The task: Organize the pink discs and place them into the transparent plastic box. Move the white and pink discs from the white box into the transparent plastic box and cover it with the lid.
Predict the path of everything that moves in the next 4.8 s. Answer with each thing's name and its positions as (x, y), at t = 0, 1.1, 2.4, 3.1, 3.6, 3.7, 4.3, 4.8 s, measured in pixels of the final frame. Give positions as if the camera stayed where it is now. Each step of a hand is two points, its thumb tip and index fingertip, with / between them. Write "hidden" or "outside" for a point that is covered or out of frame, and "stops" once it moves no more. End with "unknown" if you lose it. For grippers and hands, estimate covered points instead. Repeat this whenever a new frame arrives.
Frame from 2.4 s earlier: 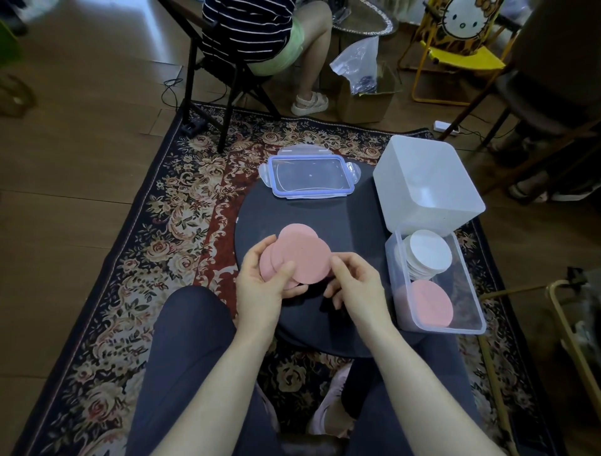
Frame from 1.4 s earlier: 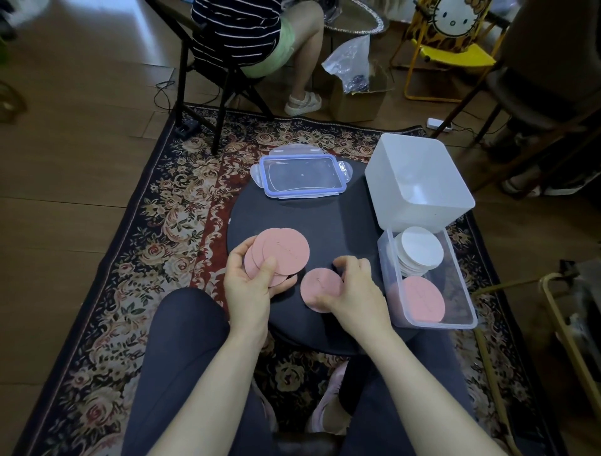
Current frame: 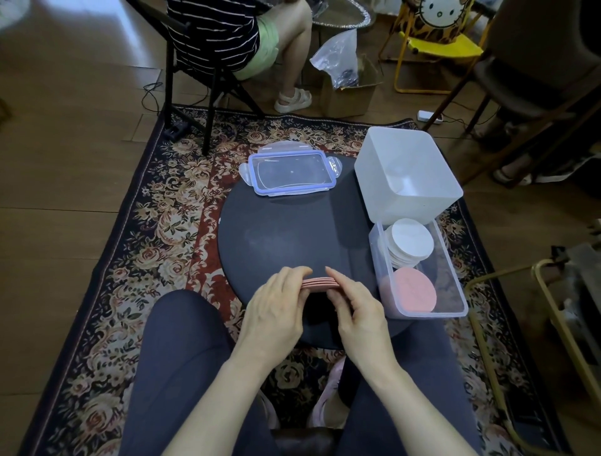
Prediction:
bunch of pink discs: (320, 283) (423, 285) (347, 228) (342, 221) stops
transparent plastic box: (417, 270) (417, 270) (318, 228) (320, 219) stops
white plastic box: (407, 176) (407, 176) (407, 176) (416, 192) (434, 256) (433, 254) (425, 251) (428, 254)
single pink disc: hidden hidden hidden (405, 215) (416, 277) (414, 274) (409, 271) (413, 287)
small bunch of white discs: hidden hidden hidden hidden (416, 230) (414, 229) (399, 228) (406, 270)
left hand: (306, 289)/(309, 273) (360, 292)/(366, 275) (301, 248)/(288, 221) (341, 251)/(348, 238) (410, 285)/(386, 232) (404, 283)/(380, 224) (404, 288)/(378, 227) (404, 288)/(378, 229)
right hand: (332, 293)/(325, 268) (437, 283)/(438, 281) (363, 257)/(364, 257) (429, 234)/(425, 223) (441, 319)/(422, 314) (434, 313)/(418, 310) (402, 243)/(409, 204) (410, 262)/(414, 259)

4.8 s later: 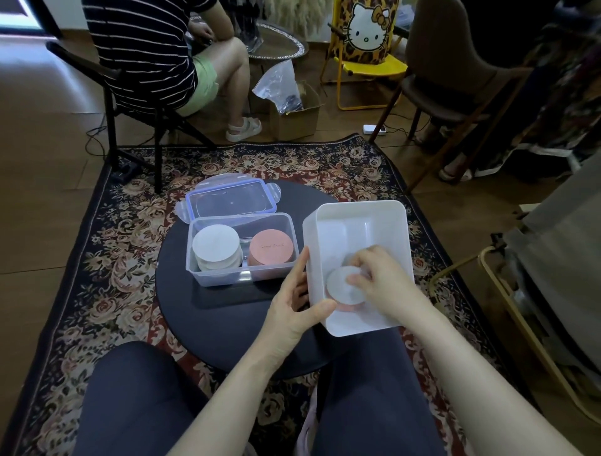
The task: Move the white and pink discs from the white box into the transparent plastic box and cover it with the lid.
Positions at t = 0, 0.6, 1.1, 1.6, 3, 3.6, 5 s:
white plastic box: (359, 266) (357, 264) (356, 250) (334, 202) stops
single pink disc: (347, 302) (365, 280) (380, 262) (353, 196) (291, 250) (278, 258) (265, 267)
small bunch of white discs: (347, 284) (344, 282) (366, 278) (339, 208) (208, 263) (192, 266) (192, 266)
left hand: (336, 304)/(311, 249) (334, 302)/(311, 250) (329, 271)/(324, 254) (230, 277)/(235, 264) (215, 270)/(218, 267) (241, 299)/(232, 281) (193, 240)/(199, 228)
right hand: (349, 275)/(350, 272) (358, 286)/(346, 253) (379, 275)/(376, 283) (357, 207)/(351, 207) (303, 256)/(298, 245) (268, 271)/(271, 250) (264, 218)/(261, 209)

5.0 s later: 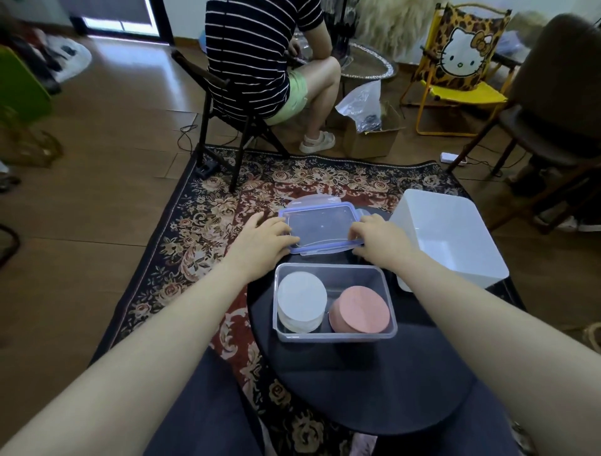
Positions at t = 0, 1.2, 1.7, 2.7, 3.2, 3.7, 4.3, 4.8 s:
bunch of pink discs: (362, 311) (362, 311) (362, 311) (362, 311) (362, 311) (362, 311) (368, 284) (363, 268)
transparent plastic box: (333, 303) (333, 303) (333, 303) (333, 303) (333, 303) (333, 303) (348, 283) (342, 266)
clear lid with blue rim: (321, 228) (341, 282) (333, 291) (345, 300) (345, 299) (342, 298) (341, 268) (340, 257)
single pink disc: (364, 307) (364, 307) (364, 307) (364, 307) (364, 307) (364, 307) (364, 277) (362, 265)
small bunch of white discs: (301, 295) (301, 295) (301, 295) (301, 295) (301, 295) (301, 295) (322, 266) (319, 252)
left hand: (281, 255)/(289, 244) (285, 266)/(284, 264) (281, 271)/(270, 253) (291, 292)/(305, 304) (332, 316)/(312, 275) (334, 336)/(330, 293) (329, 309)/(326, 266) (327, 305)/(332, 262)
right hand: (355, 246)/(352, 236) (395, 263)/(390, 270) (388, 283)/(392, 270) (396, 300)/(394, 299) (380, 285)/(383, 256) (354, 272)/(348, 263) (367, 302)/(357, 270) (369, 288)/(354, 265)

